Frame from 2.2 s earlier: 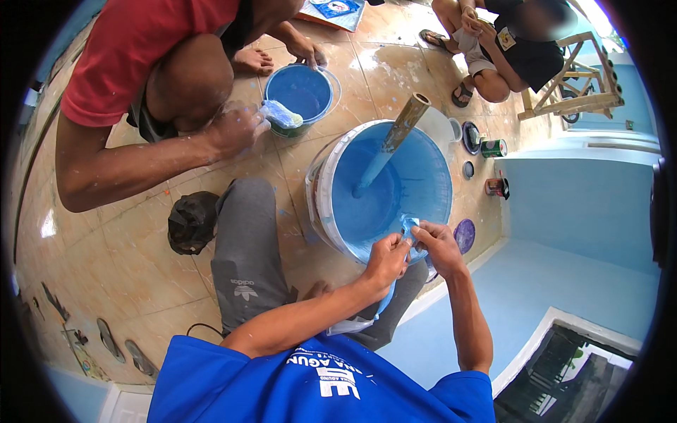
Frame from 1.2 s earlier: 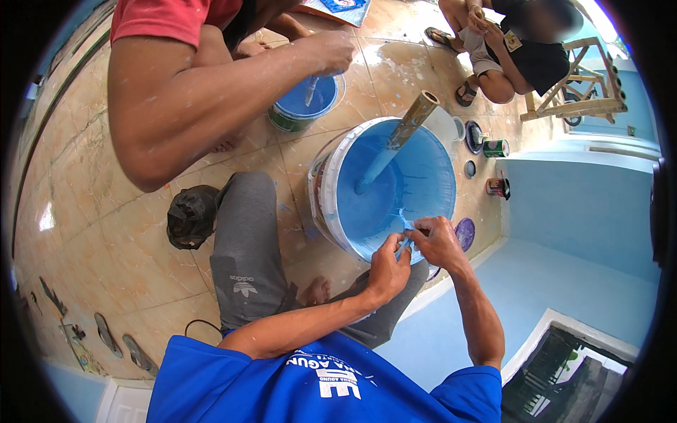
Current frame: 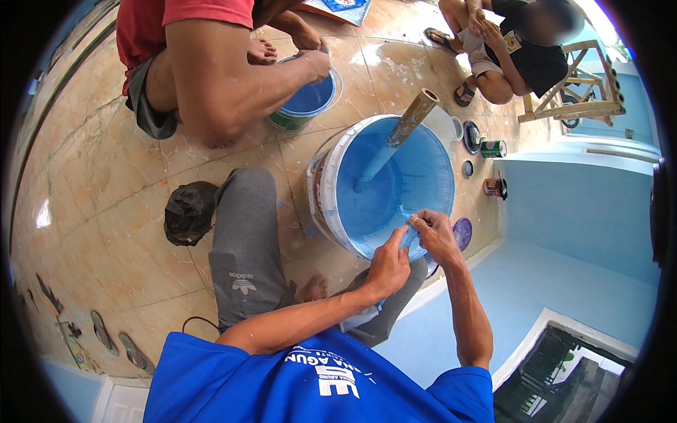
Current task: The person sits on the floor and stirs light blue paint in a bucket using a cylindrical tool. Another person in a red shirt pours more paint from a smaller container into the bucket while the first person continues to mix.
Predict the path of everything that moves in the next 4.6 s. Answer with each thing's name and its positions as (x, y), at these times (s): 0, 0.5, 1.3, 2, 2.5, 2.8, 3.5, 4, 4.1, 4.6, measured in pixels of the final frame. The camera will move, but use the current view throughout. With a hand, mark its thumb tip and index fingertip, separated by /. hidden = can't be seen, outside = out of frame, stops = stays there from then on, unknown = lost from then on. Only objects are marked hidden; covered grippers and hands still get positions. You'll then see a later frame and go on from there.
paint-covered plastic bag: (408, 233) (411, 232) (412, 234) (407, 233) (402, 227) (389, 233) (383, 243) (485, 164) (460, 126) hidden
left hand: (405, 248)/(406, 227) (406, 252)/(409, 230) (404, 257)/(409, 235) (405, 244)/(404, 239) (397, 233)/(396, 223) (380, 240)/(386, 226) (374, 217)/(378, 203) (369, 208)/(372, 195) stops
right hand: (412, 220)/(410, 226) (413, 225)/(416, 229) (411, 217)/(415, 223) (422, 234)/(424, 232) (403, 261)/(409, 253) (401, 243)/(404, 240) (401, 242)/(402, 238) (488, 191)/(489, 184) (469, 142)/(470, 138) (463, 59)/(453, 48)

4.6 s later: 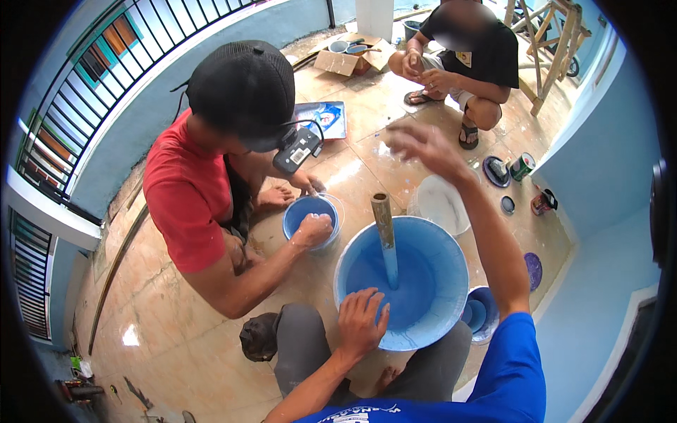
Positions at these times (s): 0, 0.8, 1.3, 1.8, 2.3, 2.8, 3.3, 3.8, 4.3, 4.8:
bamboo stirring stick: (386, 241) (395, 258) (409, 250) (434, 265) (411, 302) (402, 264) (391, 297) (404, 262) (404, 291) (385, 268)
left hand: (386, 307)/(381, 295) (369, 306)/(370, 294) (359, 307)/(355, 293) (360, 308)/(355, 293) (360, 306)/(356, 293) (355, 301)/(343, 283) (350, 299)/(340, 281) (355, 299)/(346, 284) stops
right hand: (393, 141)/(390, 130) (379, 253)/(384, 243) (394, 238)/(400, 242) (419, 254)/(424, 259) (391, 293)/(400, 300) (386, 255)/(391, 258) (371, 288)/(380, 294) (385, 247)/(393, 254) (383, 283)/(393, 288) (366, 252)/(375, 259)

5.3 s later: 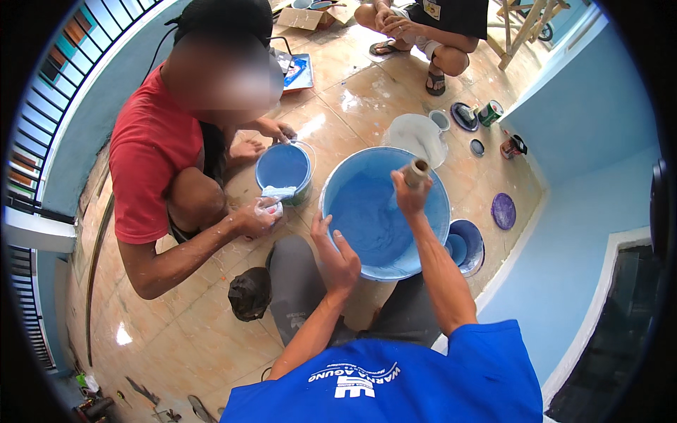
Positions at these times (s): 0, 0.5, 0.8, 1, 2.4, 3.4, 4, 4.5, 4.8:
bamboo stirring stick: (407, 185) (374, 211) (397, 181) (384, 177) (391, 182) (408, 203) (372, 228) (381, 190) (366, 222)
left hand: (336, 234)/(328, 217) (335, 236)/(326, 216) (340, 231)/(328, 210) (344, 208)/(330, 186) (319, 185)/(315, 178) (329, 186)/(326, 179) stops
right hand: (391, 174)/(395, 177) (354, 197)/(361, 201) (376, 164)/(381, 170) (365, 164)/(372, 167) (376, 166)/(380, 156) (395, 187)/(400, 192) (352, 224)/(358, 226) (370, 179)/(376, 181) (349, 210)/(355, 214)

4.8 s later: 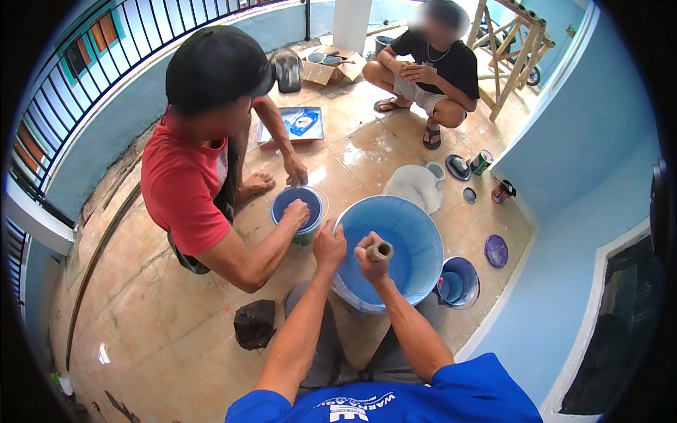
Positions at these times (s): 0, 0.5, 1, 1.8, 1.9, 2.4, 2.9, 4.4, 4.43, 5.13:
bamboo stirring stick: (373, 256) (397, 233) (387, 264) (385, 263) (393, 267) (386, 225) (389, 260) (395, 250) (397, 247) (399, 237)
right hand: (358, 245)/(364, 249) (386, 223)/(391, 227) (371, 261)/(377, 263) (367, 259)/(374, 261) (377, 265)/(384, 266) (374, 211)/(379, 211) (373, 253)/(379, 256) (377, 241)/(382, 243) (379, 236)/(383, 237) (383, 228)/(388, 233)

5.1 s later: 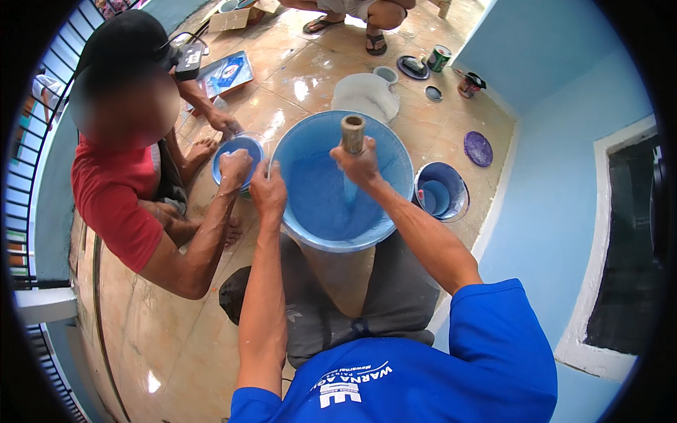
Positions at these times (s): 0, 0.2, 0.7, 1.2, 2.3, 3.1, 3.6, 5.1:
bamboo stirring stick: (352, 158) (338, 151) (340, 173) (320, 192) (316, 162) (316, 162) (324, 190) (316, 169)
right hand: (330, 152)/(338, 156) (320, 142)/(328, 146) (320, 169)/(328, 170) (300, 190)/(307, 191) (296, 160)/(303, 160) (296, 162)/(302, 164) (305, 191)/(314, 192) (296, 174)/(303, 173)

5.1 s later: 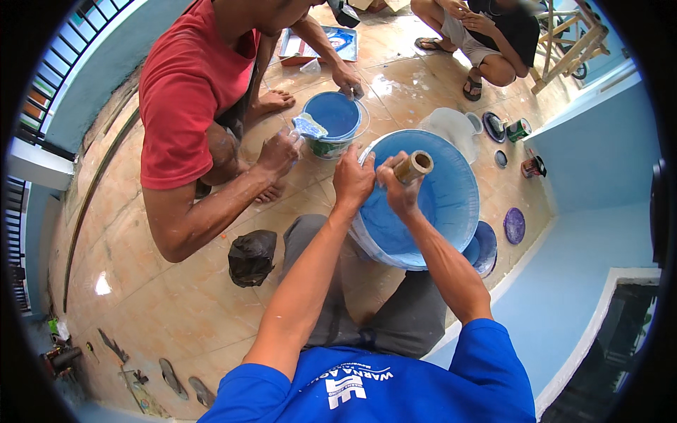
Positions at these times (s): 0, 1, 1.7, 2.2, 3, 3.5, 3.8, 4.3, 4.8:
bamboo stirring stick: (402, 176) (415, 172) (415, 173) (408, 200) (407, 208) (415, 175) (410, 214) (422, 174) (408, 192)
right hand: (381, 171)/(389, 173) (395, 166)/(401, 168) (408, 156)/(415, 160) (393, 191)/(400, 193) (387, 206)/(396, 206) (394, 169)/(401, 171) (387, 213)/(398, 216) (412, 160)/(419, 165) (390, 186)/(399, 187)

